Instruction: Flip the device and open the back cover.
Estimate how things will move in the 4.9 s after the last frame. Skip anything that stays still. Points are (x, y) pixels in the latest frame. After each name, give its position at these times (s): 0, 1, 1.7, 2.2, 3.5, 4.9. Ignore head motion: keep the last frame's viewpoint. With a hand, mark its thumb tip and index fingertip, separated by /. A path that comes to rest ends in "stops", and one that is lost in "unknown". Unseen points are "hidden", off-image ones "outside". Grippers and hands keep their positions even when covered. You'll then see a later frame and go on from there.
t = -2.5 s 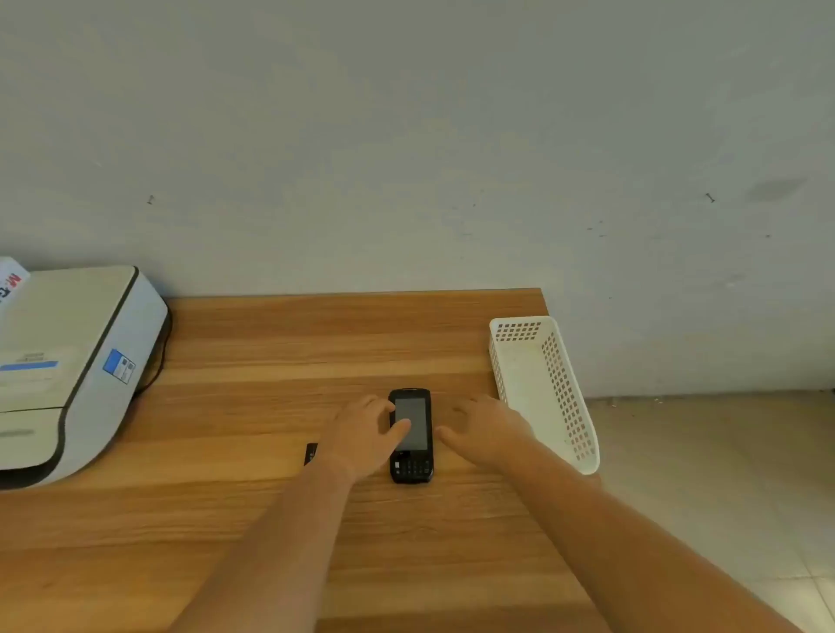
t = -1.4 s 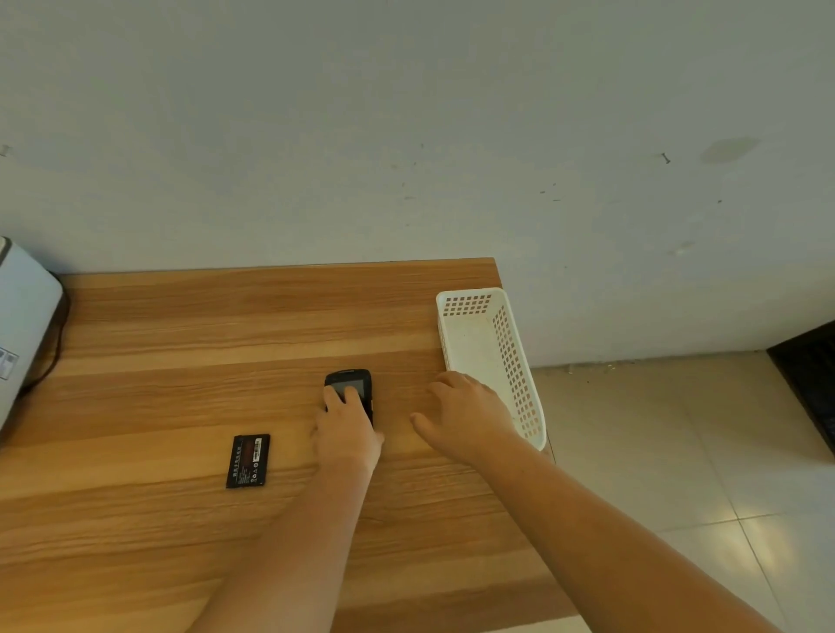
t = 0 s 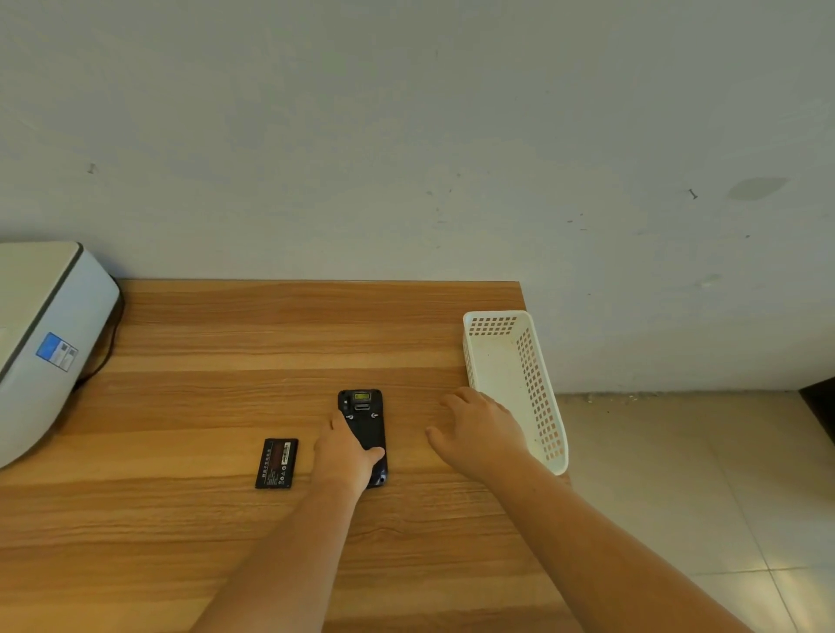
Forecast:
left hand: (384, 448)/(339, 413) (334, 442)/(323, 417) (345, 416)/(344, 394) (349, 408)/(352, 401) (350, 412)/(353, 407) (357, 429)/(352, 397)
right hand: (429, 421)/(441, 392) (378, 436)/(389, 423) (380, 414)/(388, 393) (381, 409)/(379, 402) stops

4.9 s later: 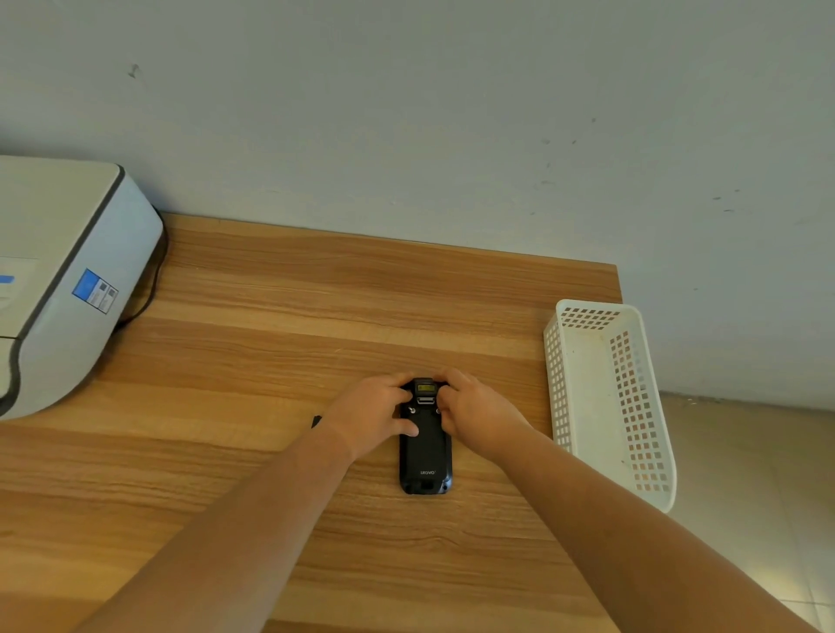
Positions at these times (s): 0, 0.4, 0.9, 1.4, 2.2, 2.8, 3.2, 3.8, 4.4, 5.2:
left hand: (419, 423)/(414, 383) (420, 422)/(416, 386) (408, 404)/(414, 397) (413, 405)/(413, 401) (415, 400)/(417, 397) (414, 421)/(419, 387) (415, 422)/(419, 387) (413, 422)/(417, 388) (413, 414)/(404, 401) (415, 411)/(410, 399)

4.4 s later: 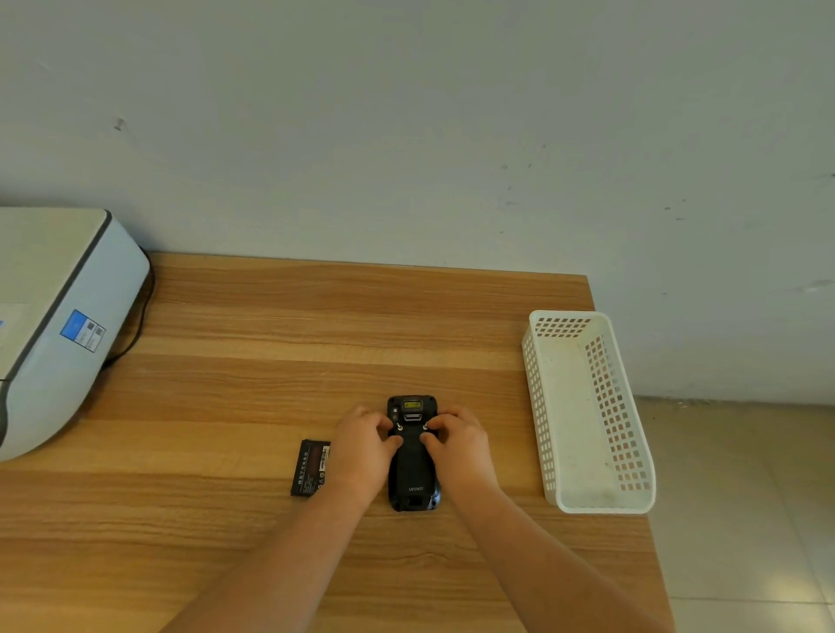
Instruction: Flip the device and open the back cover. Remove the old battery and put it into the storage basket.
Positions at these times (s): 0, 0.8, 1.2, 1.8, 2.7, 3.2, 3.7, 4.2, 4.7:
black back cover: (414, 465) (414, 465) (414, 465) (411, 464) (404, 452) (407, 443) (475, 461) (479, 476) (499, 477)
left hand: (399, 431)/(390, 419) (401, 428)/(395, 417) (405, 430)/(394, 411) (412, 502)/(388, 436) (362, 471)/(361, 430) (352, 462)/(351, 429) (387, 453)/(371, 438) (393, 466)/(377, 450) (375, 457)/(364, 432)
right hand: (428, 431)/(428, 422) (431, 433)/(429, 418) (436, 426)/(431, 412) (419, 433)/(414, 416) (387, 455)/(420, 414) (394, 448)/(423, 408) (459, 462)/(485, 426) (465, 472)/(490, 438) (412, 476)/(414, 426)

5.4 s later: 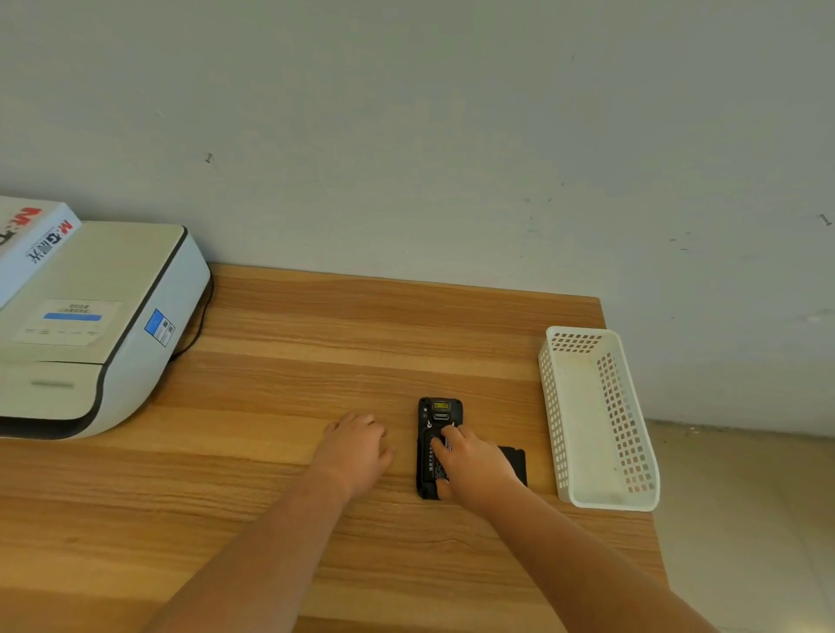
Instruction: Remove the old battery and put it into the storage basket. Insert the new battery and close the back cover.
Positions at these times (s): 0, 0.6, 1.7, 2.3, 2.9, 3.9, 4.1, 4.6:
black labeled battery: (436, 456) (436, 450) (468, 435) (590, 402) (581, 428) (585, 438) stops
left hand: (396, 442)/(387, 429) (400, 442)/(389, 429) (407, 429)/(393, 421) (433, 429)/(420, 412) (426, 431)/(412, 415) (404, 412)/(392, 396) (385, 418)/(372, 405) (359, 443)/(355, 413)
right hand: (439, 475)/(437, 436) (424, 462)/(441, 431) (449, 446)/(472, 415) (568, 411)/(594, 381) (570, 442)/(584, 420) (503, 380)/(515, 363) (463, 406)/(478, 394) (442, 444)/(454, 421)

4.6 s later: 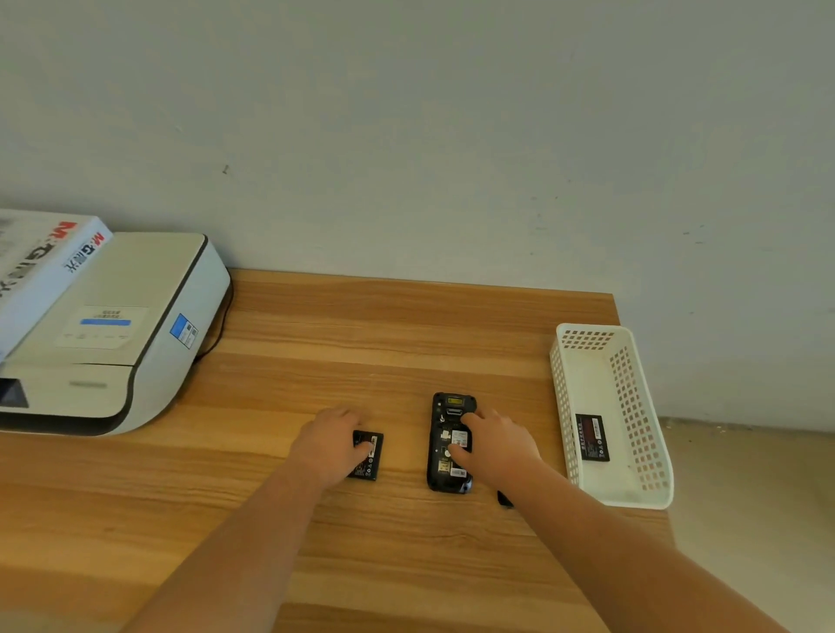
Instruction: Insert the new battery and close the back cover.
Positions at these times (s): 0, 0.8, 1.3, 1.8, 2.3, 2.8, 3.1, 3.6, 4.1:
black labeled battery: (367, 454) (371, 448) (436, 438) (456, 452) stops
left hand: (371, 439)/(367, 411) (371, 467)/(376, 414) (440, 458)/(447, 406) (456, 474)/(461, 429) (458, 465)/(460, 426) (440, 458)/(426, 421) (444, 460)/(428, 430) (445, 455)/(438, 420) (446, 440)/(434, 433)
right hand: (452, 441)/(464, 419) (477, 452)/(485, 430) (490, 449)/(498, 431) (495, 450)/(502, 423) (493, 455)/(500, 434) (471, 455)/(480, 422) (457, 462)/(466, 425) (457, 458)/(466, 423) (464, 433)/(474, 428)

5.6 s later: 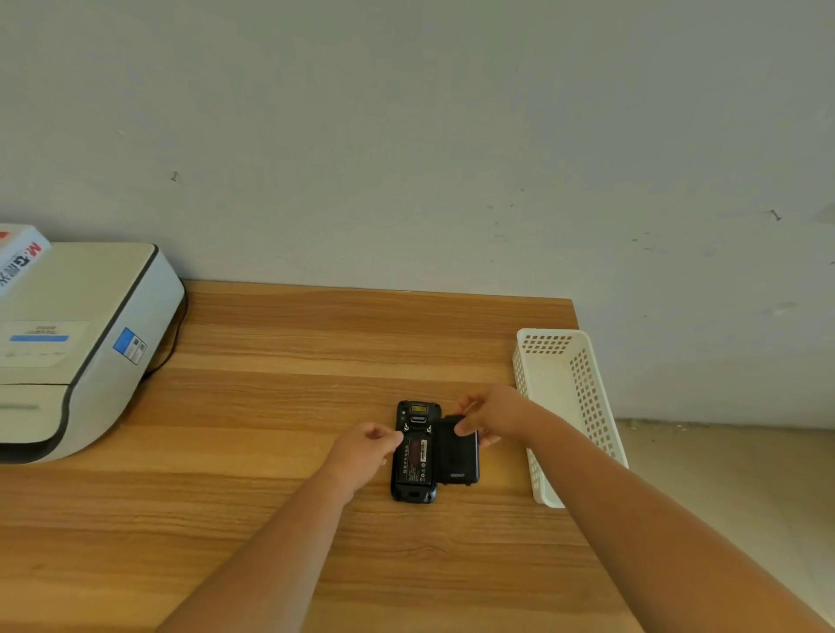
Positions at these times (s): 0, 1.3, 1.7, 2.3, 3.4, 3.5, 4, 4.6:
black back cover: (457, 450) (407, 438) (410, 440) (410, 452) (402, 453) stops
left hand: (399, 433)/(397, 435) (400, 448)/(398, 448) (400, 450)/(396, 452) (402, 459)/(395, 451) (402, 449)/(394, 434) (402, 449)/(395, 435) (403, 435)/(404, 416) (408, 441)/(409, 423)
right hand: (460, 433)/(457, 416) (426, 448)/(426, 423) (426, 448)/(426, 423) (425, 463)/(428, 428) (429, 447)/(436, 438) (429, 446)/(437, 436) (424, 449)/(424, 420) (424, 451)/(426, 425)

